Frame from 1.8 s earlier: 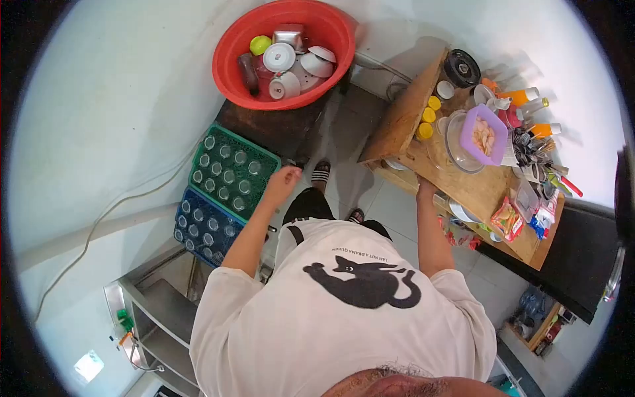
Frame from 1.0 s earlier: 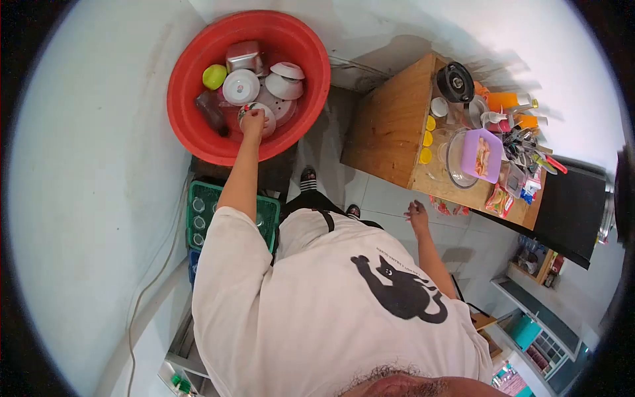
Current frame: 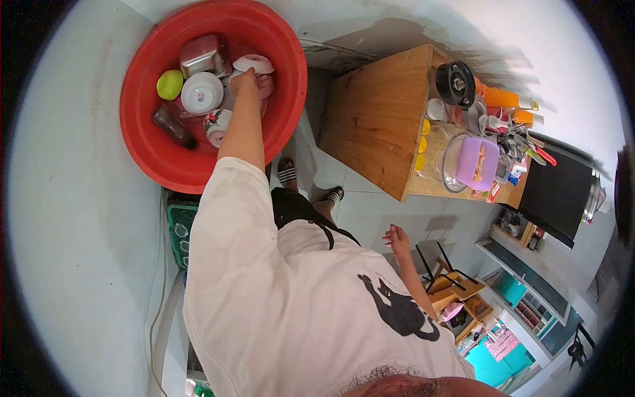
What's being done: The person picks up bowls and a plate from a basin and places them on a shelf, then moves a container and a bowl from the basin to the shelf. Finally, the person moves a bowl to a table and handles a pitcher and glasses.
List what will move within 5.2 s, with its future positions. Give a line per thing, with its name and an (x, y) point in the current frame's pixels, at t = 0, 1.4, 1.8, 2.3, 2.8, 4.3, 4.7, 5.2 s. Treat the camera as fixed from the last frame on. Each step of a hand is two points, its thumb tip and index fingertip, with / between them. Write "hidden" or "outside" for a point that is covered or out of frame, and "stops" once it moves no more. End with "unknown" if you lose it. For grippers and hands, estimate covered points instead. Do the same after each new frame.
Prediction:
white shallow bowl: (254, 64) (241, 59) (202, 93) (200, 94) (202, 94) (213, 92) (201, 100) (201, 109)
stack of white bowls: (202, 93) (202, 93) hidden hidden hidden hidden hidden (216, 106)
left hand: (252, 68)/(256, 71) (221, 70)/(223, 66) (184, 106)/(185, 102) (185, 97)/(188, 101) (186, 92)/(179, 102) (215, 81)/(194, 86) (196, 92)/(190, 94) (188, 109)/(193, 105)
right hand: (392, 227)/(390, 225) (382, 211)/(378, 211) (381, 207)/(378, 206) (380, 208)/(377, 208) (375, 204)/(373, 205) (374, 212)/(373, 212) stops

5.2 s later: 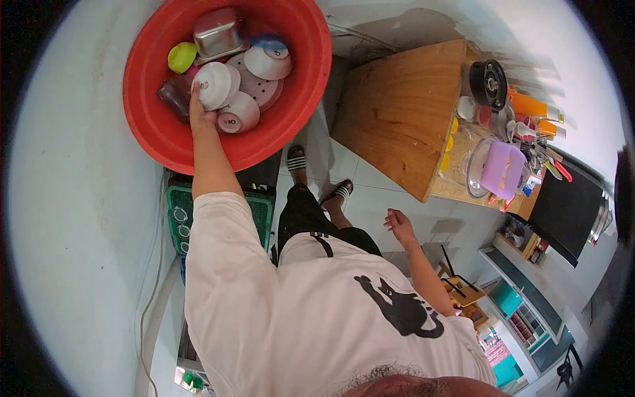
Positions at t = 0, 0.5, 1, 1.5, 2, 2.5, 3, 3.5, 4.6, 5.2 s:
white shallow bowl: (211, 85) (204, 82) (326, 216) (400, 270) (411, 306) (393, 338) (407, 334) (434, 317) (456, 277) (474, 253)
stack of white bowls: (228, 83) (227, 70) (353, 198) (405, 271) (414, 308) (395, 340) (409, 335) (437, 317) (458, 277) (476, 253)
left hand: (198, 83)/(203, 80) (185, 83)/(196, 73) (304, 212)/(309, 189) (389, 275)/(380, 258) (396, 315)/(407, 295) (388, 330)/(395, 322) (397, 330)/(402, 321) (430, 322)/(432, 312) (459, 279)/(457, 271) (476, 254)/(472, 246)
right hand: (390, 212)/(388, 211) (350, 209)/(347, 198) (347, 233)/(359, 184) (408, 287)/(419, 255) (413, 316)/(423, 299) (403, 342)/(401, 346) (419, 337)/(416, 342) (444, 316)/(443, 305) (461, 274)/(461, 265) (492, 204)/(493, 201)

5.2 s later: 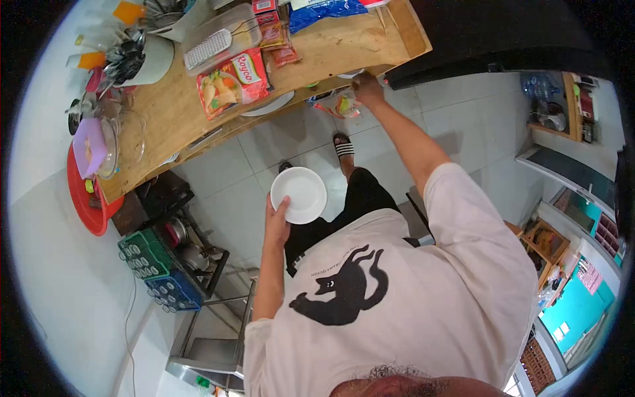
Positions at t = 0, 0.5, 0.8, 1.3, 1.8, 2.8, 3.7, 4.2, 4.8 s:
white shallow bowl: (299, 196) (332, 142) (341, 102) (353, 72) (358, 71) hidden hidden hidden hidden
stack of white bowls: (299, 195) (330, 145) (335, 105) (345, 73) (351, 72) hidden (343, 74) stops
small white plate: (349, 74) (364, 76) (373, 76) (410, 143) (402, 118) (382, 87) (355, 76) (340, 71) (340, 71)
left hand: (288, 197)/(282, 187) (324, 141)/(317, 136) (334, 102)/(324, 94) (343, 63)/(336, 56) (350, 56)/(345, 53) (354, 49)/(349, 47) (290, 212)/(291, 215) (254, 247)/(259, 248) (257, 282)/(262, 280)
right hand: (355, 85)/(356, 78) (349, 58)/(352, 52) (375, 82)/(375, 77) (415, 147)/(415, 145) (407, 125)/(409, 122) (381, 88)/(381, 85) (351, 106)/(348, 96) (326, 193)/(340, 183) (237, 212)/(242, 203)

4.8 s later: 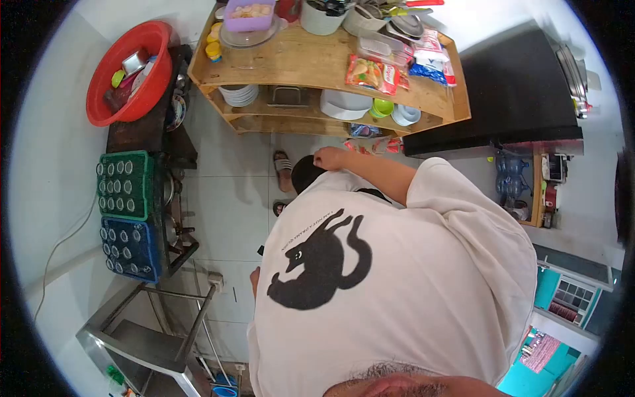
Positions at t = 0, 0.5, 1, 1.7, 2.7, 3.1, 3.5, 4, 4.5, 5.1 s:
lime green plastic bowl: (117, 77) (117, 77) (117, 77) (117, 75) (112, 72) (101, 67) (150, 93) (243, 133) (351, 157) (395, 117)
left hand: (258, 265)/(262, 266) (189, 205)/(193, 207) (113, 103)/(113, 106) (117, 74)/(109, 76) (113, 73)/(107, 70) (94, 70)/(98, 67) (133, 94)/(143, 91) (220, 131)/(232, 139) (237, 268)/(240, 274) (276, 244)/(276, 246)
right hand: (315, 164)/(317, 162) (276, 133)/(285, 134) (283, 129)/(286, 130) (218, 100)/(221, 107) (211, 112)/(214, 117) (205, 108)/(212, 112) (199, 99)/(203, 107) (254, 134)/(251, 135) (357, 164)/(355, 163) (398, 123)/(397, 122)

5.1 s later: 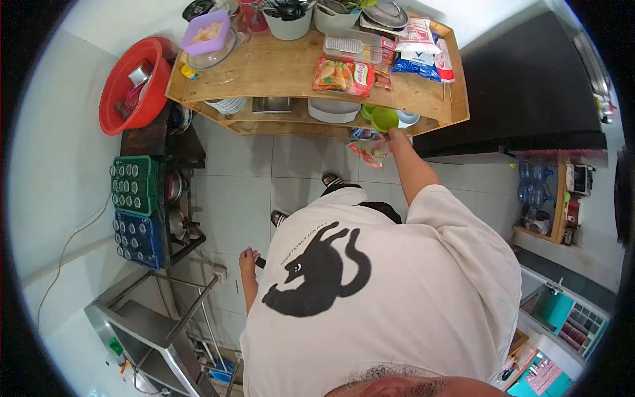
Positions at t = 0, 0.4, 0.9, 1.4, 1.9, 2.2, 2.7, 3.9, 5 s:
lime green plastic bowl: (384, 119) (374, 116) stops
small blue plastic bowl: (158, 71) (158, 71) (158, 71) (158, 71) (158, 71) (158, 71) (158, 71) (145, 63) (225, 148)
left hand: (250, 247)/(252, 248) (273, 252)/(275, 255) (283, 261)/(284, 264) (266, 255)/(268, 260) (206, 233)/(213, 236) (192, 248)/(197, 250) (188, 245)/(193, 246) (157, 232)/(162, 234) (182, 234)/(185, 237)
right hand: (387, 127)/(386, 125) (383, 104)/(382, 107) (373, 126)/(374, 124) (361, 153)/(367, 155) (228, 142)/(235, 140) (153, 141)/(154, 137) (131, 91)/(132, 85) (142, 60)/(143, 57) (226, 151)/(230, 153)

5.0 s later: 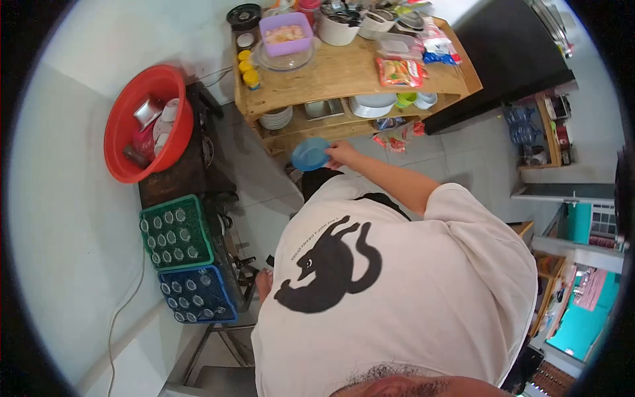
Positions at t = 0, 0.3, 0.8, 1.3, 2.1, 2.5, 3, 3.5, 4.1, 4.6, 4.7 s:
small blue plastic bowl: (311, 154) (351, 154) (403, 156) (414, 121) (408, 100) (408, 100) hidden hidden hidden hidden hidden
left hand: (263, 267)/(267, 269) (266, 241)/(270, 242) (306, 238)/(306, 242) (325, 232)/(324, 236) (315, 276)/(312, 280) (274, 236)/(276, 238) (198, 190)/(201, 190) (148, 131)/(153, 133) (167, 87)/(173, 85) (180, 80)/(186, 81) (181, 80)/(187, 81)
right hand: (325, 153)/(326, 155) (363, 157)/(365, 156) (414, 160)/(412, 161) (423, 128)/(421, 126) (413, 106)/(410, 109) (396, 171)/(399, 174) (360, 175)/(358, 176) (355, 145)/(353, 149) (312, 227)/(310, 231) (299, 207)/(304, 211) (296, 209)/(301, 213)

